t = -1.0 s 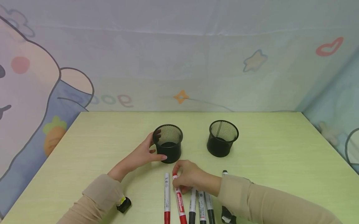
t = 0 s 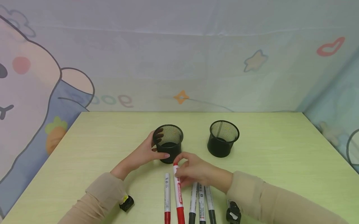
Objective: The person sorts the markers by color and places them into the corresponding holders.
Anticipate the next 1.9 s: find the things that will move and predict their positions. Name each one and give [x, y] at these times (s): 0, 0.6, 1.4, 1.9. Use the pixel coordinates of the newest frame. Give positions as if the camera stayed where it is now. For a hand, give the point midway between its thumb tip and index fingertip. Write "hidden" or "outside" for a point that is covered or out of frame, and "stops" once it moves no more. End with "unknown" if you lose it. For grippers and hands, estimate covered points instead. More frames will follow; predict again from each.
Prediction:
red-capped marker with red label: [178, 194] [182, 184] [184, 170] [185, 164]
right hand: [173, 166] [177, 157] [182, 144] [184, 139]

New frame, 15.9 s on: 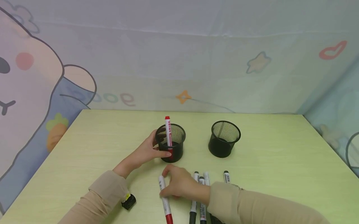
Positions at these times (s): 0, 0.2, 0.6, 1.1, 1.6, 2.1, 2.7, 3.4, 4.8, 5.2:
red-capped marker with white barrel: [167, 204] [167, 205] [171, 207] [171, 206] [168, 203] [167, 199] [166, 193] [166, 184] [174, 151] [177, 146]
right hand: [162, 182] [161, 183] [161, 187] [161, 186] [159, 183] [158, 178] [157, 171] [158, 161] [170, 131] [173, 126]

